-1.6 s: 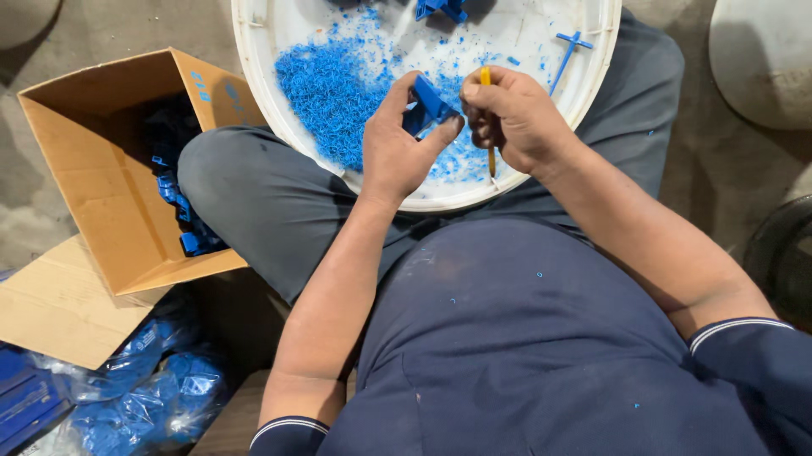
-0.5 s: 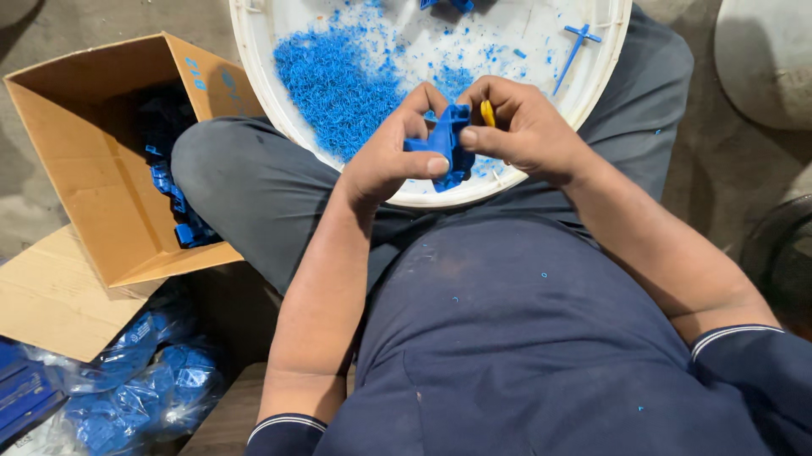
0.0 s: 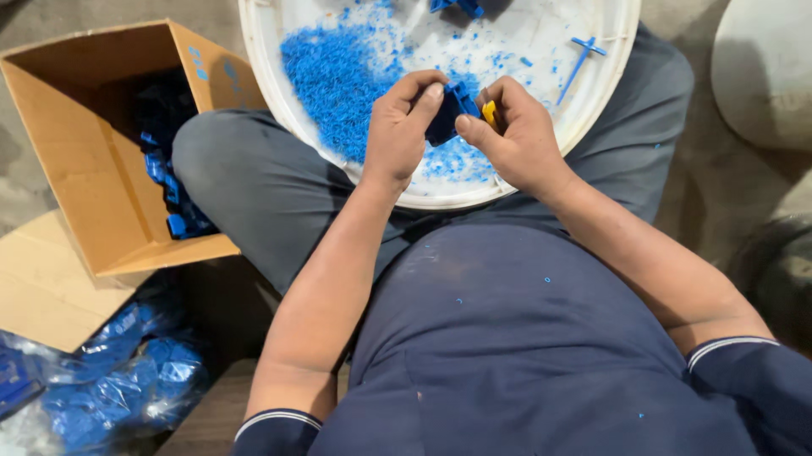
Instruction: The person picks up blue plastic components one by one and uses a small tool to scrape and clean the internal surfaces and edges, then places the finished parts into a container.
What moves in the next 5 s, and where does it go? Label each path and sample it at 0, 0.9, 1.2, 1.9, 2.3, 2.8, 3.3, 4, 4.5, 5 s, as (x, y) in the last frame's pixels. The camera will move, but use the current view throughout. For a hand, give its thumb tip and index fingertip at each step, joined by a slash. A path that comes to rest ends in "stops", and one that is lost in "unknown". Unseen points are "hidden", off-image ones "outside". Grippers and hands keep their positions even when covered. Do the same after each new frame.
blue plastic component: (450, 111) (438, 133) (438, 132) (436, 134) (436, 133) (437, 133) (438, 131) (436, 129) (435, 126) (445, 121)
yellow utility knife: (490, 115) (465, 123) (464, 124) (460, 129) (460, 131) (461, 127) (462, 136) (462, 138) (462, 142) (492, 105)
left hand: (439, 87)/(447, 79) (440, 76)/(438, 78) (441, 76)/(438, 79) (442, 76)/(437, 80) (439, 74)/(435, 81) (440, 74)/(436, 81) (443, 75)/(437, 83) (437, 71)/(432, 81) (434, 69)/(426, 79) (431, 69)/(445, 93)
right hand: (461, 124)/(482, 115) (426, 174)/(462, 125) (428, 172)/(463, 127) (426, 167)/(459, 131) (424, 166)/(465, 137) (424, 164)/(467, 133) (422, 165)/(466, 141) (422, 162)/(463, 144) (422, 157)/(459, 147) (453, 140)/(481, 110)

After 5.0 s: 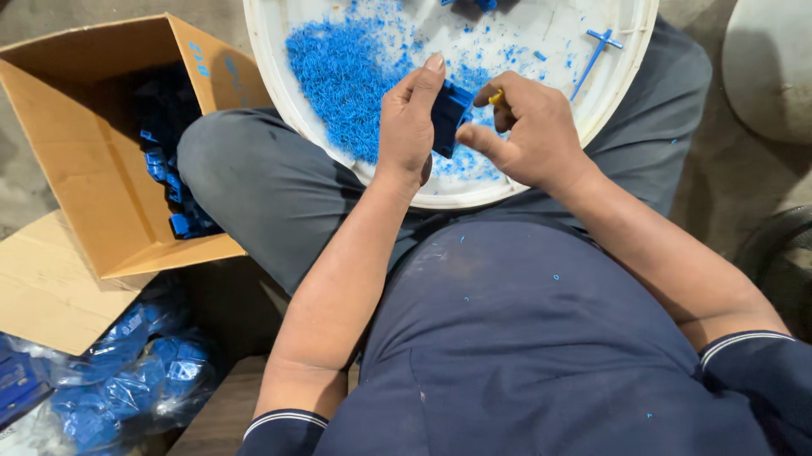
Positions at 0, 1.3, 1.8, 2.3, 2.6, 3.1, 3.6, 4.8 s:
blue plastic component: (449, 117) (458, 112) (459, 113) (461, 112) (443, 105) (447, 90) (445, 91) (443, 111)
yellow utility knife: (497, 100) (490, 103) (487, 103) (487, 121) (476, 129) (481, 112) (482, 114) (473, 122)
left hand: (434, 63)/(450, 88) (447, 63)/(463, 92) (451, 60)/(458, 97) (451, 62)/(455, 101) (422, 58)/(436, 83) (442, 101)/(437, 97) (449, 100)/(441, 98) (434, 54)/(425, 92)
right hand: (458, 136)/(486, 105) (444, 155)/(491, 108) (441, 159)/(490, 112) (445, 146)/(494, 128) (447, 143)/(484, 143) (442, 134)/(484, 129) (444, 133)/(483, 126) (462, 126)/(462, 119)

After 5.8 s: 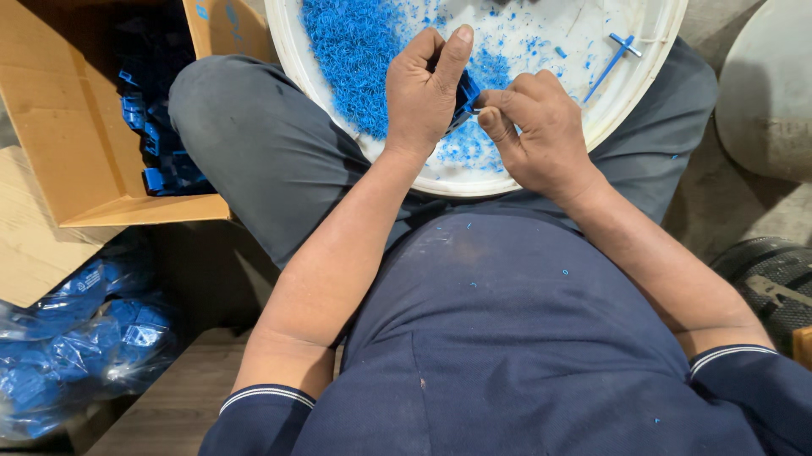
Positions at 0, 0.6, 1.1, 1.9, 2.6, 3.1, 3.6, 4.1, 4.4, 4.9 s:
yellow utility knife: (492, 111) (515, 97) (515, 91) (493, 101) (488, 116) (493, 106) (490, 125) (492, 115) (490, 125) (494, 106)
left hand: (466, 35)/(447, 77) (459, 34)/(443, 73) (480, 45)/(466, 74) (479, 52)/(466, 81) (475, 49)/(464, 80) (467, 41)/(458, 76) (467, 39)/(458, 76) (466, 40)/(457, 77) (459, 36)/(453, 73) (444, 35)/(451, 65)
right hand: (475, 113)/(481, 105) (516, 74)/(503, 66) (466, 135)/(500, 84) (446, 152)/(497, 107) (446, 146)/(491, 121) (447, 142)/(492, 114) (449, 142)/(497, 129) (446, 141)/(496, 124) (449, 138)/(498, 131) (449, 134)/(486, 106)

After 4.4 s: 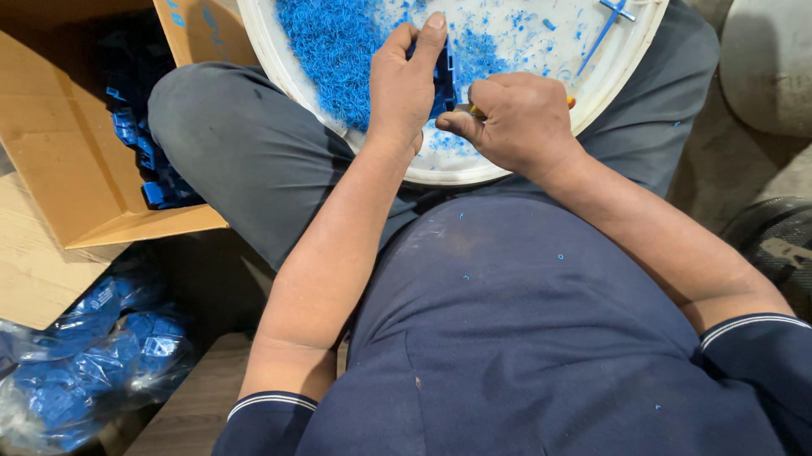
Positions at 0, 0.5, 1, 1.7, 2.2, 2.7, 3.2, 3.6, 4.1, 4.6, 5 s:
yellow utility knife: (478, 110) (479, 91) (478, 91) (476, 94) (474, 96) (473, 117) (481, 91) (478, 99) (495, 77) (498, 79) (489, 104)
left hand: (437, 20)/(436, 59) (421, 20)/(432, 51) (422, 19)/(429, 57) (424, 20)/(432, 56) (427, 22)/(436, 54) (432, 24)/(438, 56) (426, 28)/(422, 56) (431, 33)/(425, 59) (421, 24)/(424, 62) (432, 25)/(431, 63) (437, 27)/(439, 53)
right hand: (437, 128)/(488, 116) (436, 125)/(472, 91) (438, 123)/(473, 92) (438, 123)/(475, 95) (440, 122)/(471, 97) (435, 130)/(477, 129) (443, 110)/(480, 113) (444, 104)/(475, 117) (498, 58)/(494, 70) (463, 74)/(483, 75) (451, 133)/(472, 81)

